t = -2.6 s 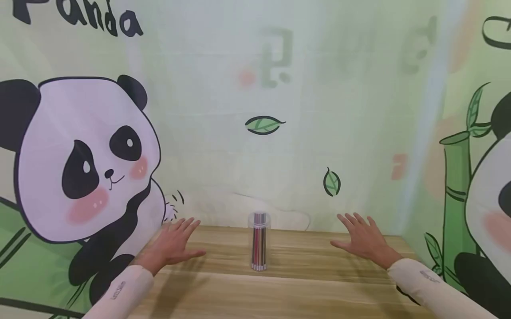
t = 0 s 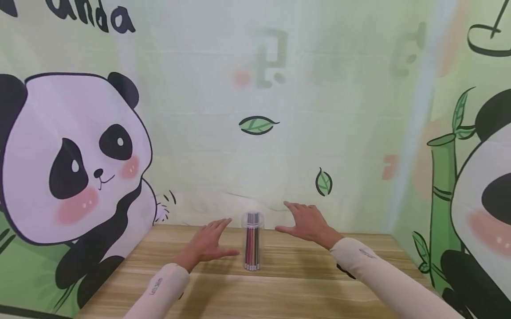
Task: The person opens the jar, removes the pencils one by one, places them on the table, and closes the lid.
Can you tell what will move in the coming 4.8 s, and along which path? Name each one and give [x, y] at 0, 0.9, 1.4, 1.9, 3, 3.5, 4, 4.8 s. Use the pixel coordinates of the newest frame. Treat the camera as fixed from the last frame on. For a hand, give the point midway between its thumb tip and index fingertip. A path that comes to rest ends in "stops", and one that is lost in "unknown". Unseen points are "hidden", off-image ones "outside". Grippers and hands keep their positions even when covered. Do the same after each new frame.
left hand: [234, 229] [244, 227] [249, 225] stops
right hand: [276, 211] [257, 213] [251, 214] stops

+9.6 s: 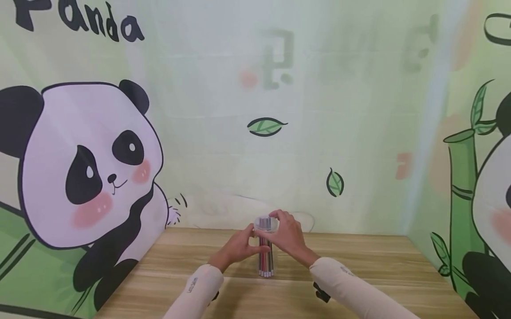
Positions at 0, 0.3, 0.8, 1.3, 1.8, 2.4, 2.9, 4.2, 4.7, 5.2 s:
clear round plastic lid: [266, 223] [266, 223] [265, 223] [265, 223] [265, 223] [266, 220] [271, 217] [290, 254] [289, 264] [289, 268]
right hand: [260, 218] [261, 217] [261, 217] [261, 215] [262, 220] [261, 213] [266, 212] [285, 247] [285, 257] [285, 263]

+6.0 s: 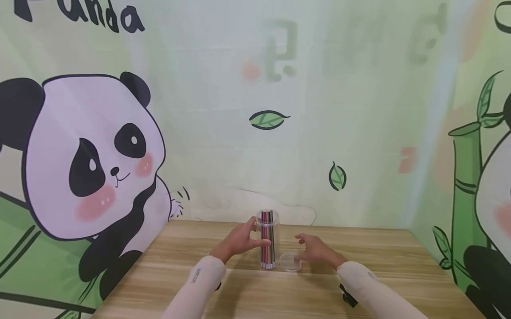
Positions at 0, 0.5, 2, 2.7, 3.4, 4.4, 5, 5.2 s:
red striped pencil: hidden hidden hidden hidden [269, 238] [270, 228] [272, 217] [273, 210]
right hand: [289, 241] [288, 223] [265, 207] [261, 210] [263, 209] [266, 196] [269, 185] [270, 182]

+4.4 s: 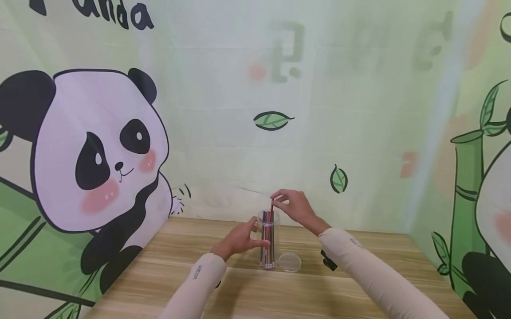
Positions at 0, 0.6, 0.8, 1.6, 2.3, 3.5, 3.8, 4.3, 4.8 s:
red striped pencil: [271, 229] [273, 219] [274, 211] [279, 194] [288, 188] [305, 240] [306, 253] [305, 263] [304, 269]
right hand: [268, 197] [271, 187] [273, 183] [277, 167] [285, 161] [297, 208] [299, 218] [297, 226] [296, 235]

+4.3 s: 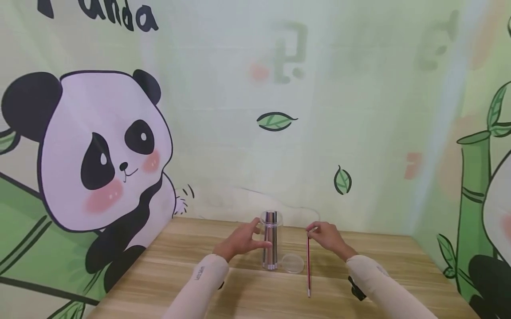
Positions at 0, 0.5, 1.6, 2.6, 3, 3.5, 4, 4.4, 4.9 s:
red striped pencil: [308, 264] [307, 271] [307, 277] stops
right hand: [300, 227] [299, 236] [298, 243] [299, 239] [292, 223] [278, 205] [271, 208] [269, 210] [267, 211]

